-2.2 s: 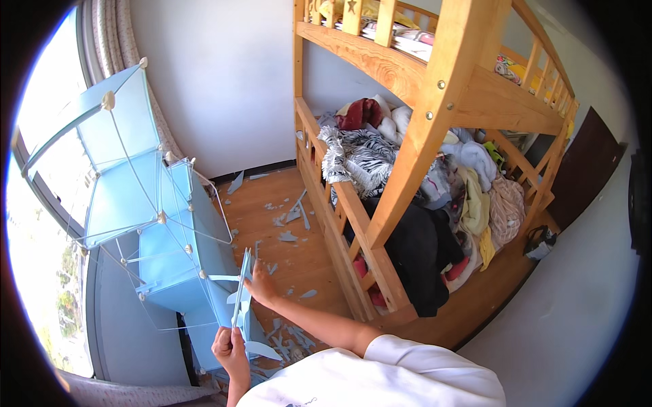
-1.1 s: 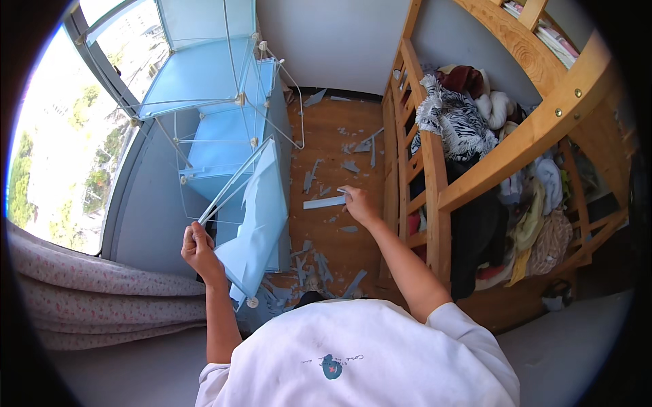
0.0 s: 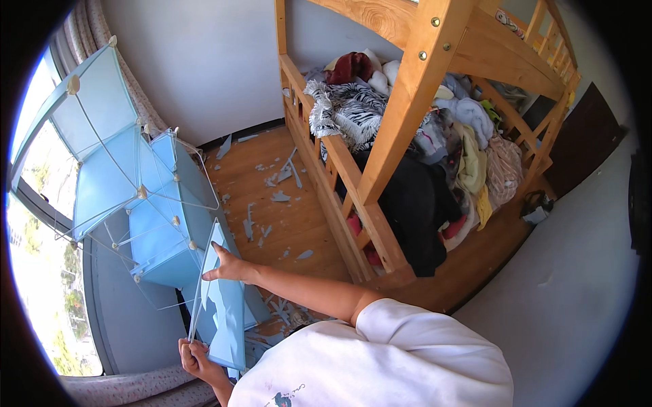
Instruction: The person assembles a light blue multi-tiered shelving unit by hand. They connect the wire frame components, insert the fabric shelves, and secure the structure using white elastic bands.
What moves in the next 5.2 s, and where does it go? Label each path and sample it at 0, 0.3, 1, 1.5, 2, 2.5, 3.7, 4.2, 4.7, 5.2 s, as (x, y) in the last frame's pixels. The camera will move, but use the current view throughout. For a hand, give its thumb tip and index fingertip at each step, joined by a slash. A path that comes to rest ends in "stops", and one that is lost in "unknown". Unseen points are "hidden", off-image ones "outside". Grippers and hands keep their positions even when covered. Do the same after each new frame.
light blue wire-framed plastic panels: (219, 300) (227, 295) (229, 289) (233, 285) (237, 286) (245, 290) (234, 284) (237, 288) (232, 295) (239, 300)
left hand: (189, 341)/(199, 355) (192, 338)/(203, 348) (185, 334)/(191, 341) (205, 332)/(207, 335) (206, 327)/(206, 330) (213, 323)/(212, 327) (220, 322)/(222, 326) (227, 320)/(229, 319) (220, 310)/(224, 309) (228, 311)/(229, 309)
right hand: (205, 279)/(212, 242) (226, 245)/(234, 217) (235, 216)/(235, 214) (227, 226)/(233, 224) (230, 216)/(238, 213) (239, 215)/(244, 199) (235, 209)/(228, 206) (239, 211)/(236, 214) (228, 286)/(214, 273) (225, 286)/(222, 282)

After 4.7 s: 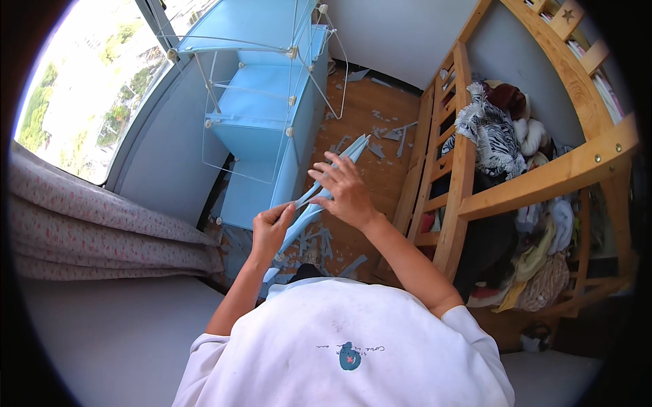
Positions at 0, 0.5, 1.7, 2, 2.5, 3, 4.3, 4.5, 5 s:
light blue wire-framed plastic panels: (314, 201) (318, 211) (312, 219) (304, 214) (313, 210) (297, 209) (338, 212) (338, 205) (339, 204)
long thin blue edging strip: hidden (296, 182) (428, 146) (402, 154) (363, 174) (400, 166) hidden hidden hidden
left hand: (292, 207)/(293, 207) (300, 213)/(300, 211) (260, 240)/(261, 237) (254, 238)/(255, 236) (261, 234)/(264, 233) (245, 234)/(248, 233) (289, 199)/(286, 197) (319, 181)/(314, 179) (320, 172)/(316, 175)
right hand: (320, 191)/(318, 170) (316, 189)/(316, 184) (450, 116)/(443, 116) (414, 133)/(409, 135) (359, 161)/(357, 153) (399, 154)/(400, 151) (356, 160)/(350, 158) (341, 172)/(336, 169) (347, 162)/(344, 159)

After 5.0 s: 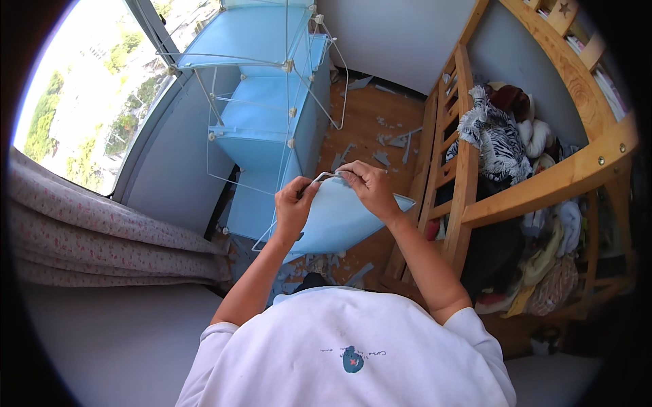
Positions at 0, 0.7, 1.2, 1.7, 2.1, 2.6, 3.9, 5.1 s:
light blue wire-framed plastic panels: (336, 217) (338, 218) (327, 198) (327, 201) (332, 215) (325, 206) (317, 230) (344, 204)
left hand: (317, 185)/(313, 188) (322, 194)/(317, 195) (310, 191)/(310, 196) (328, 201)/(324, 205) (340, 209)/(336, 212) (340, 210)/(336, 213) (362, 219)/(356, 221) (335, 202)/(326, 209)
right hand: (342, 175)/(340, 172) (362, 157)/(360, 168) (365, 163)/(376, 149) (325, 170)/(348, 171) (340, 186)/(356, 189) (374, 179)/(377, 163) (369, 187)/(375, 174) (354, 178)/(365, 150)

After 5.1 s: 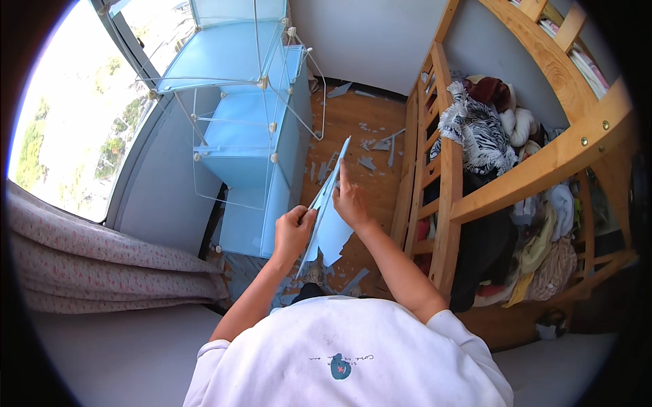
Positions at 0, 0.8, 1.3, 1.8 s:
light blue wire-framed plastic panels: (328, 214) (336, 200) (337, 200) (332, 204)
left hand: (318, 213)/(310, 221) (316, 217)/(315, 218) (310, 216)/(309, 216) (296, 223)/(298, 223)
right hand: (336, 187)/(344, 159) (326, 176)/(352, 159) (334, 178)/(337, 171) (326, 186)/(334, 181)

